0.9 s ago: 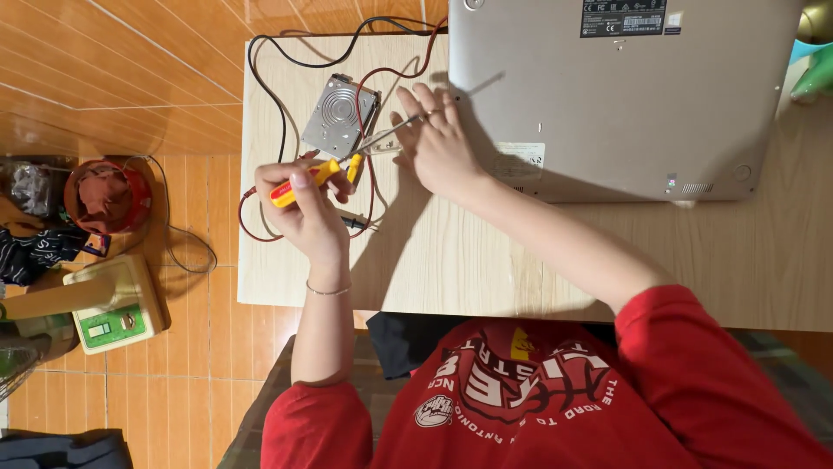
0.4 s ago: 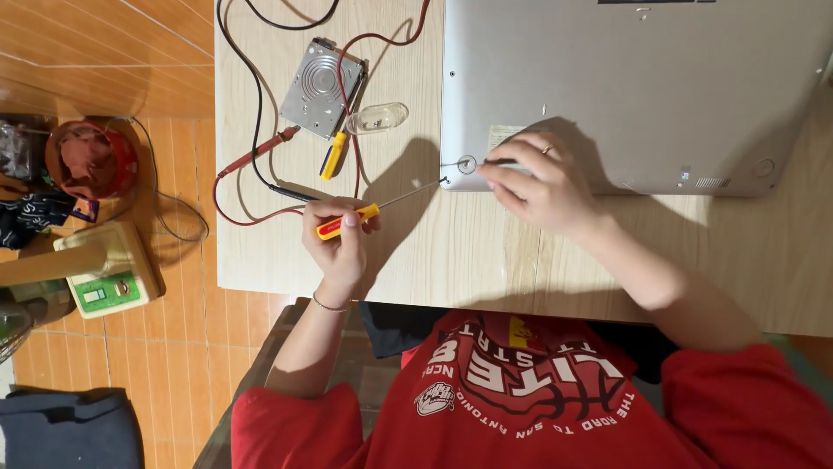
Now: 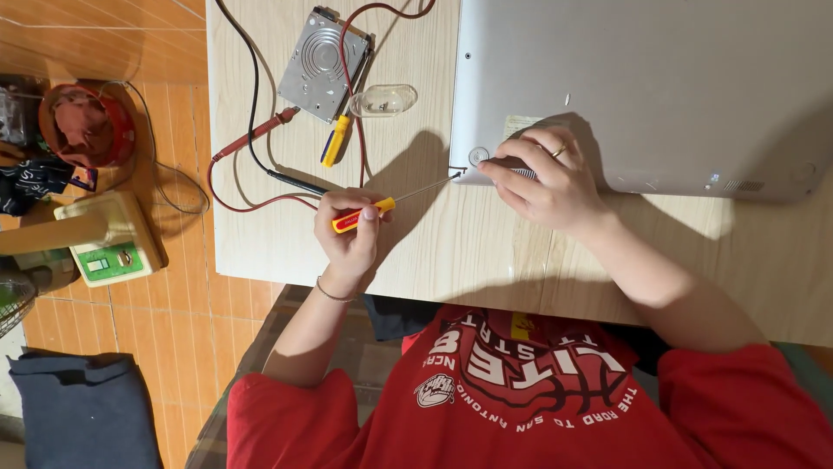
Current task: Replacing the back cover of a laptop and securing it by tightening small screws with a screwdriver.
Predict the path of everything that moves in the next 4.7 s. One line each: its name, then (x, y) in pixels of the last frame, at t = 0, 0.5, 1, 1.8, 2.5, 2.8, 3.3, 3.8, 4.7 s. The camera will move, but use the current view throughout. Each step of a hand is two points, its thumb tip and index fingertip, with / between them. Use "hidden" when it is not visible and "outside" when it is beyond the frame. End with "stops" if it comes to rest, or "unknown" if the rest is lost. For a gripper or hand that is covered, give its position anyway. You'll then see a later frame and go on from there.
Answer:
yellow and red screwdriver: (381, 207) (386, 207) (385, 209) (396, 238) (386, 228) (380, 210) (382, 206) stops
small black screw: (457, 175) (457, 172) (456, 175) (459, 211) (457, 198) (454, 176) stops
left hand: (372, 207)/(364, 205) (379, 206)/(370, 206) (379, 207)/(370, 208) (388, 234)/(378, 236) (382, 225)/(373, 227) (371, 212)/(363, 210) (370, 207)/(364, 204) stops
right hand: (495, 178)/(486, 170) (486, 191)/(477, 177) (478, 203)/(465, 180) (481, 199)/(480, 196) (482, 199)/(482, 196) (480, 199)/(477, 193) (479, 202)/(470, 191) (475, 199)/(460, 181) (474, 192)/(466, 177)

